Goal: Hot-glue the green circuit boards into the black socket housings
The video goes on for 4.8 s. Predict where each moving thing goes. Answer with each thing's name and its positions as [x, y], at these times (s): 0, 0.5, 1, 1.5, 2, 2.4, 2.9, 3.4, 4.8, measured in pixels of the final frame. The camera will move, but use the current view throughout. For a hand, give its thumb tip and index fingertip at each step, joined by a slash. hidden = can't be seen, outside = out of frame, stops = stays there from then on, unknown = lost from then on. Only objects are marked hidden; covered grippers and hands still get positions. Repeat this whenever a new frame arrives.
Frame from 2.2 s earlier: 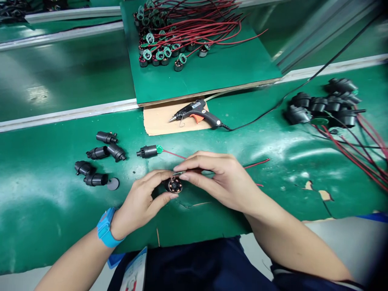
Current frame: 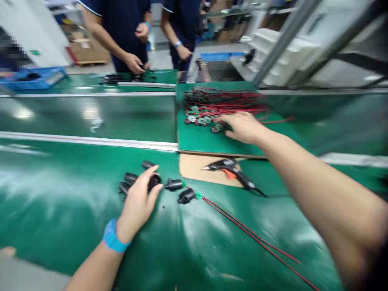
black socket housing: [154, 181] [153, 186] [178, 216] [195, 237] [202, 241] [197, 230] [196, 230] [190, 209] [185, 202]
black socket housing: [148, 166] [148, 166] [148, 166] [148, 166] [148, 166] [148, 166] [148, 166] [148, 166] [176, 201]
green circuit board with coil and wires: [217, 127] [209, 130] [257, 241] [209, 243] [215, 234] [208, 223] [206, 223] [199, 207] [193, 200]
green circuit board with coil and wires: [242, 126] [242, 126] [242, 126] [242, 126] [242, 126] [242, 126] [242, 126] [242, 126] [227, 141]
left hand: [160, 185]/[157, 168] [162, 187]/[156, 176] [192, 233]/[185, 210] [209, 260]/[208, 235] [206, 256]/[210, 234] [202, 244]/[204, 224] [200, 239]/[203, 224] [187, 209]/[186, 186] [185, 213]/[182, 194]
right hand: [228, 131]/[216, 123] [200, 129]/[207, 129] [280, 261]/[263, 242] [215, 246]/[210, 240] [225, 239]/[215, 234] [222, 245]/[204, 217] [202, 235]/[197, 212] [211, 220]/[208, 201] [227, 140]/[231, 139]

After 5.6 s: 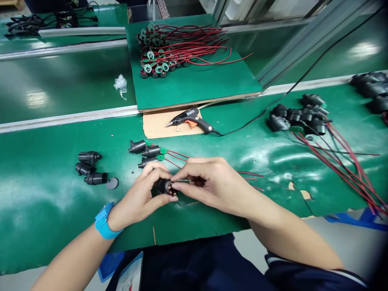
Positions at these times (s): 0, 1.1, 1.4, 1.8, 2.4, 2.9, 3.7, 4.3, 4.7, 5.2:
black socket housing: [162, 187] [169, 186] [167, 183] [170, 181] [137, 168] stops
black socket housing: [89, 157] [89, 157] [89, 157] [89, 157] [91, 157] [99, 149] [114, 153] [159, 183] [168, 184] [166, 184]
green circuit board with coil and wires: [176, 186] [179, 177] [175, 171] [178, 174] [151, 162] stops
green circuit board with coil and wires: hidden hidden hidden hidden hidden hidden [161, 85] [212, 169] [201, 164] [175, 170]
left hand: [176, 196]/[173, 184] [175, 193]/[178, 183] [173, 187]/[174, 177] [173, 185]/[175, 178] [91, 154]/[89, 149] [100, 151]/[97, 145] [119, 156]/[116, 145] [165, 190]/[164, 171] [173, 192]/[175, 177] [172, 191]/[171, 177]
right hand: [174, 187]/[171, 185] [189, 184]/[172, 171] [174, 184]/[166, 166] [176, 185]/[171, 168] [187, 140]/[188, 136] [187, 73]/[182, 67] [157, 85]/[164, 85] [199, 174]/[212, 184] [189, 172]/[200, 181] [186, 178]/[182, 177]

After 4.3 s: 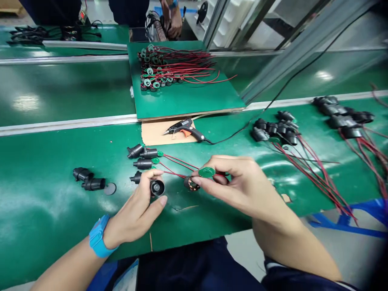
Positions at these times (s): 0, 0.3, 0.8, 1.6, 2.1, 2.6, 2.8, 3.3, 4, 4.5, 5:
black socket housing: [157, 188] [166, 189] [164, 188] [170, 200] [164, 194] [164, 195] [167, 193] [127, 183] stops
black socket housing: [93, 184] [93, 184] [93, 184] [93, 184] [93, 184] [93, 184] [93, 184] [95, 184] [103, 163] [102, 165] [145, 191]
green circuit board with coil and wires: [205, 174] [195, 170] [172, 175] [182, 190] [176, 185] [177, 187] [178, 188] [140, 178] stops
green circuit board with coil and wires: hidden hidden hidden hidden hidden hidden hidden hidden [154, 84] [136, 85] [170, 185]
left hand: [163, 194]/[162, 176] [170, 196]/[172, 181] [169, 195]/[168, 182] [173, 197]/[175, 187] [170, 196]/[170, 188] [169, 196]/[173, 189] [168, 196]/[174, 188] [105, 178]/[102, 170] [113, 164]/[101, 159] [110, 167]/[113, 152] [171, 203]/[161, 182]
right hand: [195, 177]/[205, 187] [186, 176]/[195, 184] [182, 182]/[178, 182] [180, 198]/[168, 171] [168, 199]/[162, 177] [170, 197]/[162, 178] [171, 198]/[165, 180] [178, 164]/[176, 160] [154, 83]/[152, 83] [140, 86]/[139, 84] [173, 187]/[176, 187]

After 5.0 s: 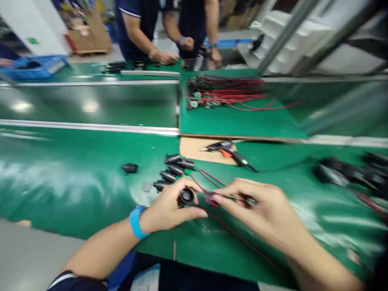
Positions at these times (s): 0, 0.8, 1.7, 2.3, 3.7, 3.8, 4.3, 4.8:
black socket housing: [186, 197] [200, 200] [202, 205] [203, 206] [173, 203] [167, 198] stops
black socket housing: [130, 168] [130, 168] [130, 168] [130, 168] [130, 168] [130, 168] [138, 179] [112, 169]
green circuit board with coil and wires: [215, 199] [221, 199] [206, 206] [209, 200] [179, 203] [175, 197] stops
small dark round cap: [146, 187] [146, 187] [146, 187] [146, 187] [146, 187] [146, 187] [146, 187] [119, 162]
left hand: [210, 217]/[202, 194] [203, 209]/[204, 193] [205, 214]/[207, 201] [209, 220]/[207, 202] [176, 209]/[167, 196] [163, 186]/[157, 178] [141, 183]/[141, 173] [124, 167]/[118, 162]
right hand: [216, 203]/[217, 204] [223, 196]/[224, 197] [207, 205]/[207, 206] [219, 206]/[212, 201] [195, 213]/[191, 196] [202, 207]/[197, 194] [214, 123]/[212, 118] [197, 104]/[194, 103]

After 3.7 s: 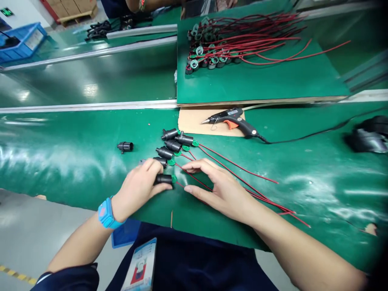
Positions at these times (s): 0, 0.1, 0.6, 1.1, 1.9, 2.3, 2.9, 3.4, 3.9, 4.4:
black socket housing: [125, 147] [125, 147] [131, 159] [104, 151] [152, 150] [191, 190] [186, 185] [187, 185] [184, 184] [183, 182]
green circuit board with coil and wires: [174, 179] [170, 172] stops
green circuit board with coil and wires: hidden hidden hidden [191, 65] [209, 69] [238, 182] [228, 179] [228, 177] [226, 174] [219, 178]
small dark round cap: [142, 165] [142, 165] [142, 165] [111, 143] [91, 128] stops
left hand: [170, 184]/[161, 173] [155, 163]/[149, 156] [134, 162]/[134, 152] [115, 147]/[110, 144] [164, 153]/[159, 141] [223, 207]/[217, 182] [217, 197]/[208, 180] [211, 191]/[215, 176] [207, 191]/[213, 176] [208, 185]/[204, 176]
right hand: [187, 187]/[184, 171] [194, 181]/[190, 168] [215, 85]/[213, 80] [194, 63]/[191, 63] [211, 63]/[216, 72] [224, 185]/[229, 192] [214, 182]/[214, 187] [214, 178]/[217, 186] [211, 177]/[215, 186] [207, 178]/[209, 186]

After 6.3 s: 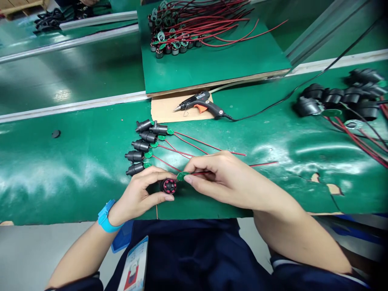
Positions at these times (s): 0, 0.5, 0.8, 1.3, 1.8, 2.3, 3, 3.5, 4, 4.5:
black socket housing: [167, 186] [166, 188] [165, 186] [164, 187] [164, 193] [171, 192] [156, 154] [150, 157] [148, 157] [153, 159]
green circuit board with coil and wires: [181, 176] [172, 175] [176, 174] [170, 180] [167, 182] [172, 186] [173, 145] [164, 147] [163, 148] [169, 153]
black hot glue gun: [201, 102] [201, 102] [201, 102] [201, 102] [201, 102] [201, 102] [201, 102] [200, 102] [223, 109] [223, 122]
left hand: [174, 198]/[176, 178] [172, 202]/[175, 181] [171, 199]/[173, 180] [170, 200]/[173, 178] [171, 203]/[168, 189] [170, 200]/[171, 194] [174, 153]/[167, 139] [166, 154]/[163, 144] [166, 154]/[162, 143] [173, 160]/[165, 149]
right hand: [186, 179]/[190, 188] [176, 175]/[168, 175] [178, 177]/[176, 177] [174, 181]/[169, 178] [171, 190]/[162, 179] [171, 201]/[164, 183] [178, 156]/[185, 159] [208, 108]/[209, 106] [211, 125]/[227, 116] [213, 128]/[218, 112]

